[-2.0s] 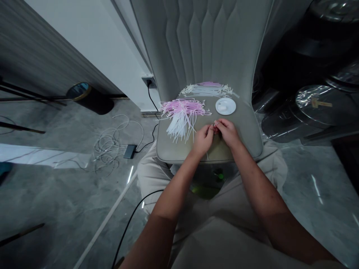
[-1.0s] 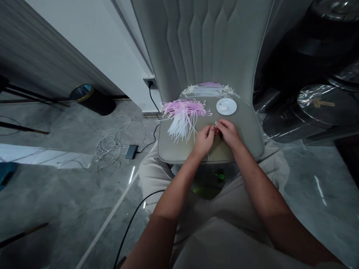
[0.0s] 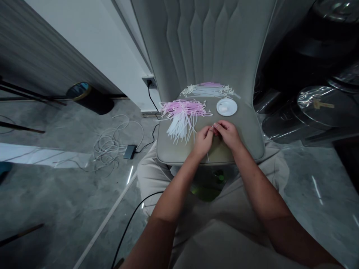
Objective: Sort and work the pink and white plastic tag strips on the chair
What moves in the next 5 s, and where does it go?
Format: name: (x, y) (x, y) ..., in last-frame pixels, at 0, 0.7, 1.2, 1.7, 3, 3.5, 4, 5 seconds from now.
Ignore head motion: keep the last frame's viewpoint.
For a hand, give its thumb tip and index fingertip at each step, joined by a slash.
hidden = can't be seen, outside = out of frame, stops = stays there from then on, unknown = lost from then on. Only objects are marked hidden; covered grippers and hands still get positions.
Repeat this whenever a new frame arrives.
white tag strip: (211, 129) (212, 131) (212, 131) (212, 130) (230, 199) (230, 207) (231, 199) (227, 190)
small white T-shaped plastic clip: (216, 125) (215, 128) (215, 128) hidden (237, 199) (235, 200) (235, 198) (230, 188)
left hand: (213, 128)/(215, 134) (213, 131)/(215, 138) (214, 131)/(215, 138) (214, 129)/(214, 138) (225, 206)/(222, 215) (227, 220)/(224, 227) (226, 205)/(221, 214) (222, 196)/(218, 207)
right hand: (214, 124)/(214, 128) (216, 125)/(215, 130) (215, 126)/(215, 130) (214, 127)/(214, 131) (234, 195)/(237, 198) (233, 190)/(236, 200) (232, 189)/(236, 196) (228, 179)/(232, 185)

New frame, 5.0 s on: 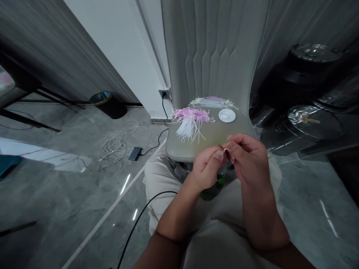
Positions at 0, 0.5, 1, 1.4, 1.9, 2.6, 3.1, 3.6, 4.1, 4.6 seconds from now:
white tag strip: (224, 151) (223, 151) (223, 149) (221, 143) (231, 146) (234, 144) (233, 148) (242, 147) (233, 142) (229, 143)
small white T-shaped plastic clip: (225, 149) (225, 148) (224, 148) (223, 141) (226, 132) (243, 125) (236, 128) (257, 124) (252, 124) (240, 126)
left hand: (220, 151)/(218, 167) (220, 150)/(219, 166) (219, 148)/(219, 164) (219, 143)/(222, 158) (234, 148)/(228, 160) (227, 142)/(233, 153) (231, 142)/(233, 139) (233, 149)/(235, 149) (217, 142)/(219, 141) (219, 147)/(220, 145)
right hand: (224, 143)/(226, 148) (223, 144)/(227, 149) (225, 141)/(226, 147) (224, 137)/(225, 143) (227, 130)/(229, 134) (246, 120)/(244, 128) (240, 124)/(238, 130) (263, 119)/(259, 127) (257, 120)/(254, 127) (244, 121)/(241, 127)

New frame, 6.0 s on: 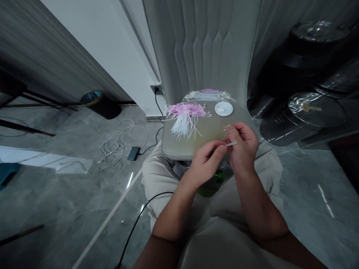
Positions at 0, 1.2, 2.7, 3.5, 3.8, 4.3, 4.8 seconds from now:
white tag strip: (230, 144) (217, 144) (212, 153) stops
small white T-shaped plastic clip: (225, 129) (219, 131) (215, 152) (215, 153) (213, 152) (213, 150) (214, 149)
left hand: (225, 147)/(229, 148) (214, 143)/(216, 151) (204, 152)/(211, 164) (203, 152)/(208, 166) (200, 153)/(208, 167) (202, 150)/(208, 165) (203, 150)/(208, 165)
right hand: (228, 125)/(227, 131) (221, 126)/(221, 132) (216, 147)/(217, 152) (216, 146)/(216, 152) (215, 144)/(216, 148) stops

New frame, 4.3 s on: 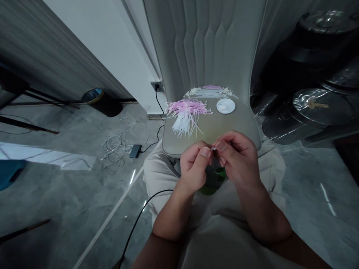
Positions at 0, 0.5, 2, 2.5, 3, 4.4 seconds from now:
small white T-shaped plastic clip: (215, 148) (216, 148) (214, 146) (216, 146) (215, 147) (228, 145)
right hand: (216, 141)/(216, 146) (216, 142)/(216, 147) (214, 141)/(216, 146) (216, 141)/(217, 148) (214, 141)/(216, 147) (228, 136)/(225, 147)

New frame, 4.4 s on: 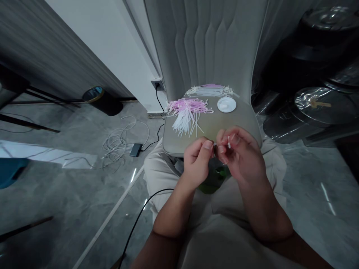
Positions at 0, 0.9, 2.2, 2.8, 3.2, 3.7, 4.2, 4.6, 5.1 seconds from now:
small white T-shaped plastic clip: (229, 143) (226, 145) (229, 142) (228, 141) (227, 141) (216, 143) (214, 140) (216, 145) (219, 146)
right hand: (230, 135)/(226, 145) (226, 137)/(220, 145) (229, 132)/(226, 145) (227, 130)/(225, 144) (225, 131)/(223, 144) (215, 135)/(215, 142) (215, 133)/(214, 141) (217, 137)/(216, 143) (218, 138)/(217, 144)

